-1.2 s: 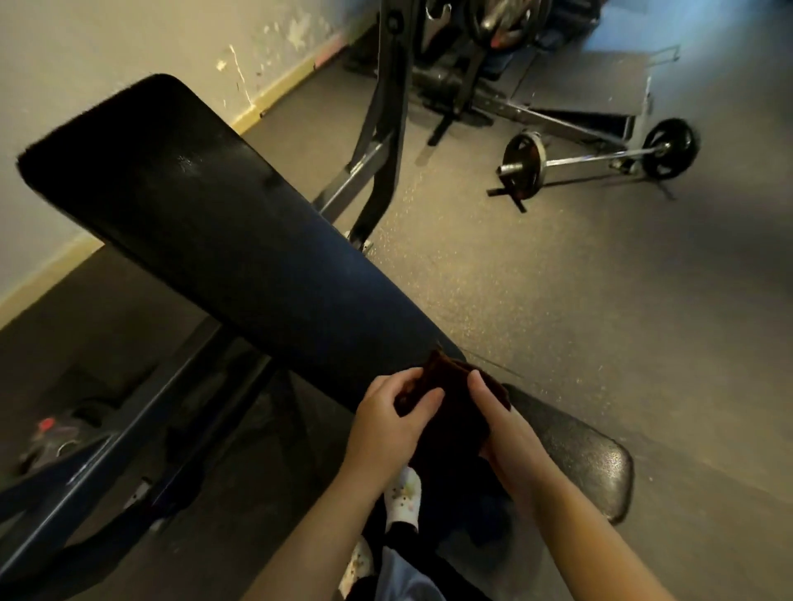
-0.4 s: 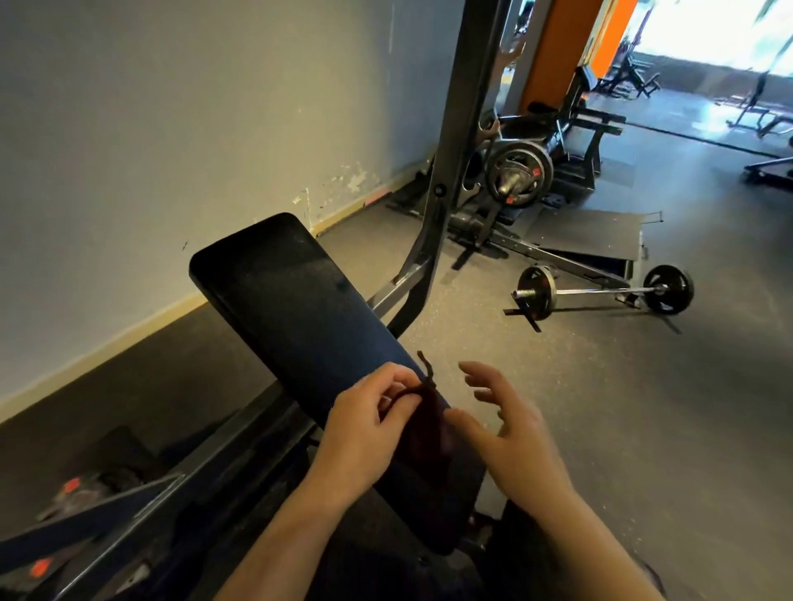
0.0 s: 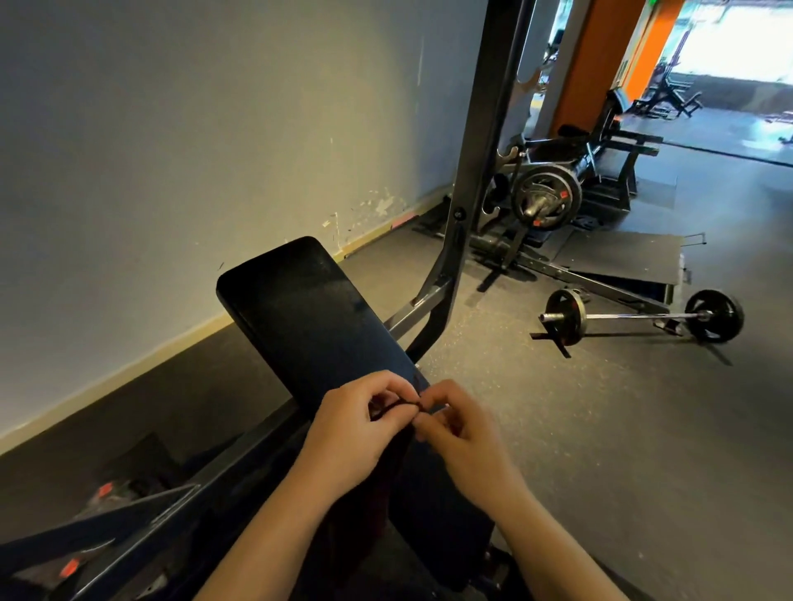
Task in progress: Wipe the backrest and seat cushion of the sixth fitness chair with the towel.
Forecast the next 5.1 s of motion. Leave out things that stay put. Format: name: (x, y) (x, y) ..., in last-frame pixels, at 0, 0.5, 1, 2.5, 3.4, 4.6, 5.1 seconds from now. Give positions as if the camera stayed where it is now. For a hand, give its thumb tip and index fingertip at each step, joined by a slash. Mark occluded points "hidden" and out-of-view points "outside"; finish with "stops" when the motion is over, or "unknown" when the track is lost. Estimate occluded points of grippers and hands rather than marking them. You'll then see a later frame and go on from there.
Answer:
dark red towel: (369, 496) (433, 494) (460, 463) (346, 463) (398, 408) (430, 466) (407, 481)
left hand: (416, 404)/(422, 400) (406, 464)/(403, 462) (348, 455)/(343, 466) (203, 367)/(208, 366) (402, 429)/(420, 388) (395, 411)/(371, 404) (391, 466)/(358, 451)
right hand: (413, 414)/(412, 410) (465, 387)/(465, 390) (492, 347)/(498, 349) (438, 433)/(431, 439) (399, 387)/(382, 379) (491, 430)/(472, 414) (453, 399)/(455, 402)

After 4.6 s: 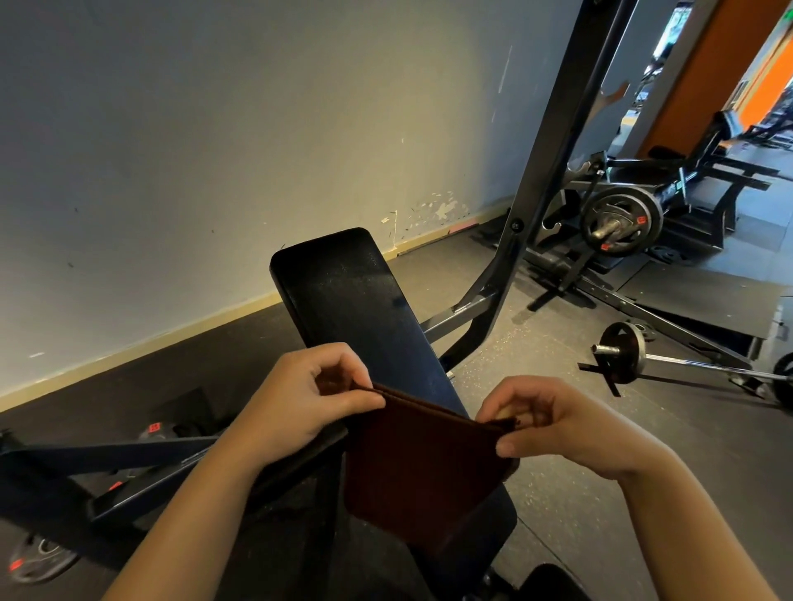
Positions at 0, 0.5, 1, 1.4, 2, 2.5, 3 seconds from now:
dark red towel: (421, 461) (401, 473) (335, 491) (273, 426) (241, 385) (254, 405) (263, 409)
left hand: (395, 399)/(375, 389) (387, 455)/(359, 433) (298, 487)/(290, 488) (238, 441)/(231, 438) (208, 382)/(205, 377) (242, 434)/(252, 399) (237, 444)/(245, 407)
right hand: (491, 441)/(477, 421) (464, 405)/(465, 408) (374, 425)/(364, 439) (310, 388)/(298, 390) (265, 352)/(257, 352) (292, 414)/(270, 398) (287, 408)/(271, 388)

